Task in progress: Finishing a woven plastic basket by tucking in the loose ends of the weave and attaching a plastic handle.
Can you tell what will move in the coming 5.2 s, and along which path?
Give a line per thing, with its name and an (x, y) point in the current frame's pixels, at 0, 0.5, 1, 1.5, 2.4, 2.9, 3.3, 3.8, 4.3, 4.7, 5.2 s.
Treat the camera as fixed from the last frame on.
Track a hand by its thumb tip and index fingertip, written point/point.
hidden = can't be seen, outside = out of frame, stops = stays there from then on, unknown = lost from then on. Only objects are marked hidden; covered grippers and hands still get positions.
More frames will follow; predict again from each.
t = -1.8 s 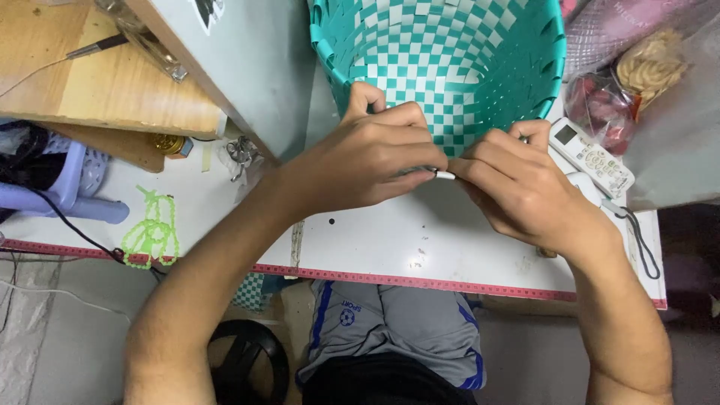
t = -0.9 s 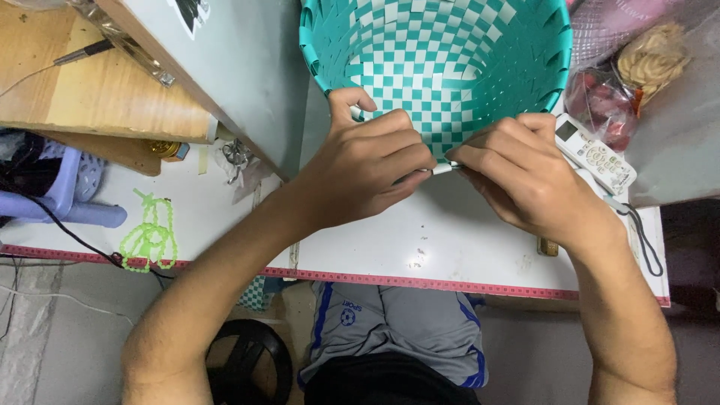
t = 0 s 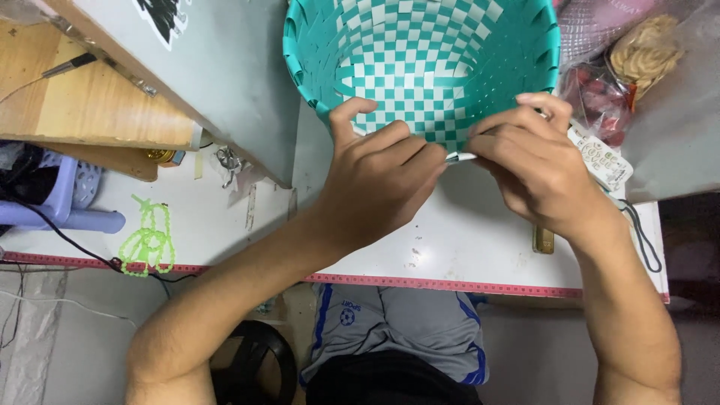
left hand: (429, 144)/(415, 177) (441, 162)/(431, 170) (452, 147)/(422, 175) (440, 144)/(421, 167) (448, 145)/(425, 158) (457, 159)/(433, 159) (449, 149)/(428, 160) (439, 128)/(438, 163) (437, 129)/(434, 162) (443, 130)/(436, 164) (438, 134)/(440, 160)
right hand: (479, 146)/(470, 153) (481, 147)/(471, 159) (476, 151)/(471, 158) (492, 155)/(472, 148) (499, 156)/(478, 131) (488, 145)/(484, 151) (494, 140)/(492, 142) (494, 134)/(493, 145) (496, 127)/(486, 136) (493, 126)/(485, 131) (478, 142)/(474, 127)

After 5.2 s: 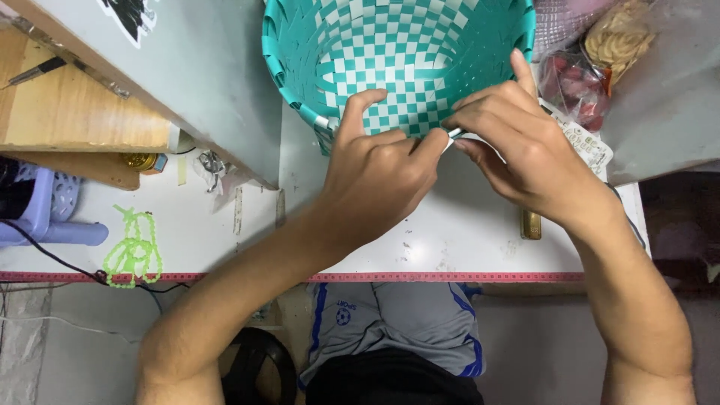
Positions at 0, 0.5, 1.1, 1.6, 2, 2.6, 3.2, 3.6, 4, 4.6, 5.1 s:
teal and white woven plastic basket: (398, 61) (394, 60) (388, 57) (388, 57) (387, 58) (393, 61) (394, 61) (389, 63) (393, 71) (401, 84) (408, 71)
left hand: (414, 135)/(417, 161) (406, 137)/(423, 150) (404, 134)/(417, 147) (410, 138)/(402, 155) (420, 136)/(395, 149) (392, 132)/(371, 144) (396, 132)/(426, 141) (409, 135)/(405, 142) (368, 116)/(393, 110) (384, 190)/(397, 163) (316, 137)/(257, 49)
right hand: (455, 140)/(450, 127) (460, 133)/(457, 132) (483, 124)/(473, 122) (478, 128)/(469, 130) (510, 116)/(473, 131) (543, 104)/(483, 120) (538, 110)/(476, 120) (439, 158)/(444, 118) (440, 113)/(463, 128) (432, 178)/(443, 167) (518, 79)/(516, 43)

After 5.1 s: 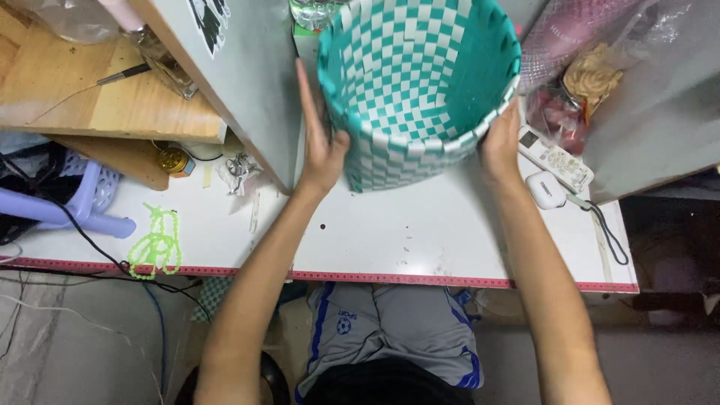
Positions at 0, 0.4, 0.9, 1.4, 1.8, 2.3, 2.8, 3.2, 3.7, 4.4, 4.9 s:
teal and white woven plastic basket: (416, 90) (401, 94) (396, 103) (437, 114) (485, 112) (431, 128) (406, 109) (424, 109) (404, 112) (384, 116) (377, 110)
left hand: (340, 135)/(296, 66) (310, 111)/(329, 88) (299, 80)/(313, 89) (327, 128)/(345, 94) (350, 158)/(358, 138) (327, 164)/(357, 182) (331, 152)/(343, 127) (412, 187)/(424, 144) (456, 200)/(442, 207) (432, 211)/(420, 230) (418, 190)/(409, 190)
right hand: (507, 101)/(506, 73) (489, 107)/(470, 83) (492, 103)/(458, 112) (517, 115)/(493, 108) (532, 105)/(513, 94) (572, 97)/(554, 81) (474, 172)/(486, 118) (476, 160)/(487, 124) (449, 234)/(483, 158) (403, 210)/(443, 167) (405, 201)/(435, 168)

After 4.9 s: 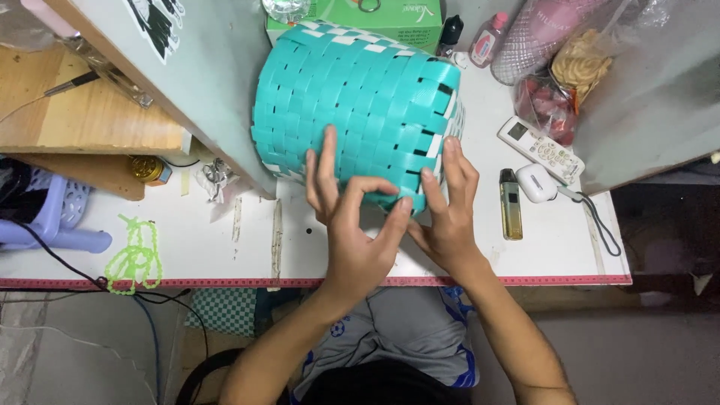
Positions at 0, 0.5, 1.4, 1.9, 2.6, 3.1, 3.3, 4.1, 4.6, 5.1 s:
teal and white woven plastic basket: (358, 113) (366, 100) (364, 99) (361, 103) (359, 104) (351, 115) (348, 129) (351, 127) stops
left hand: (405, 198)/(395, 197) (445, 203)/(425, 185) (427, 212)/(431, 204) (421, 211)/(423, 202) (419, 212)/(423, 196) (405, 218)/(402, 215) (391, 233)/(377, 227) (402, 232)/(378, 228) (394, 232)/(371, 210) (390, 226)/(371, 217)
right hand: (393, 206)/(422, 172) (415, 194)/(447, 157) (403, 189)/(439, 153) (398, 195)/(436, 154) (402, 193)/(435, 155) (394, 216)/(421, 167) (383, 229)/(416, 181) (391, 222)/(421, 181) (388, 227)/(426, 181) (384, 221)/(419, 186)

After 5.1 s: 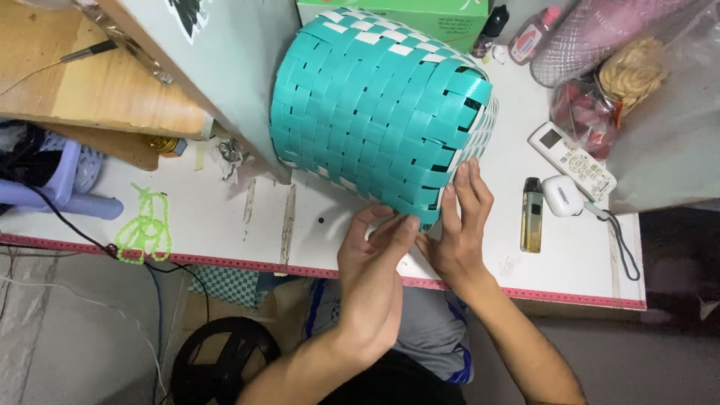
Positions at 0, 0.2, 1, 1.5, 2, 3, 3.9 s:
teal and white woven plastic basket: (380, 113) (376, 109) (380, 111) (378, 108) (386, 92) (390, 97) (385, 114)
left hand: (410, 225)/(391, 213) (408, 222)/(390, 212) (420, 233)/(412, 223) (423, 227)/(414, 224) (452, 182)/(468, 99) (449, 164)/(467, 154) (427, 170)/(452, 161)
right hand: (402, 217)/(446, 188) (412, 214)/(420, 210) (420, 226)/(442, 195) (429, 204)/(435, 205) (449, 180)/(446, 186) (470, 160)/(472, 171) (438, 230)/(447, 219)

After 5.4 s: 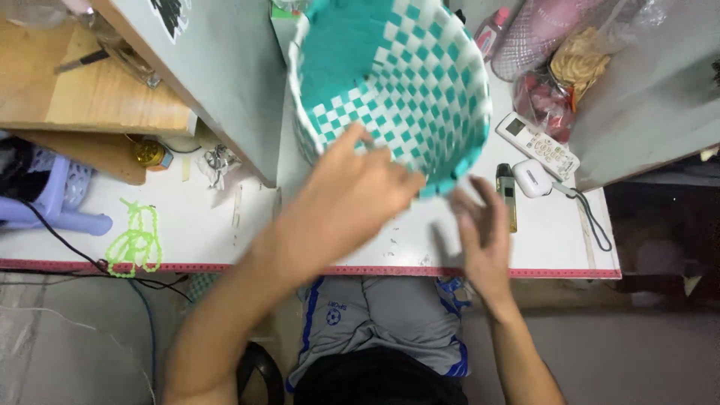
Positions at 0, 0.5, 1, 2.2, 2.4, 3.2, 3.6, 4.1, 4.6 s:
teal and white woven plastic basket: (391, 96) (426, 191) (405, 189) (374, 209) (365, 219) (332, 236) (338, 237) (410, 137) (400, 120)
left hand: (391, 189)/(411, 185) (380, 290)/(371, 291) (345, 283)/(343, 293) (351, 330)/(323, 279) (337, 272)/(319, 258) (369, 229)/(359, 212) (402, 236)/(374, 224) (408, 274)/(395, 231) (376, 172)/(403, 159)
right hand: (460, 215)/(477, 180) (476, 264)/(541, 215) (489, 285)/(543, 218) (413, 281)/(430, 292) (408, 295)/(416, 301) (373, 359)/(381, 355) (378, 346)/(385, 345) (445, 226)/(465, 205) (446, 158)/(455, 156)

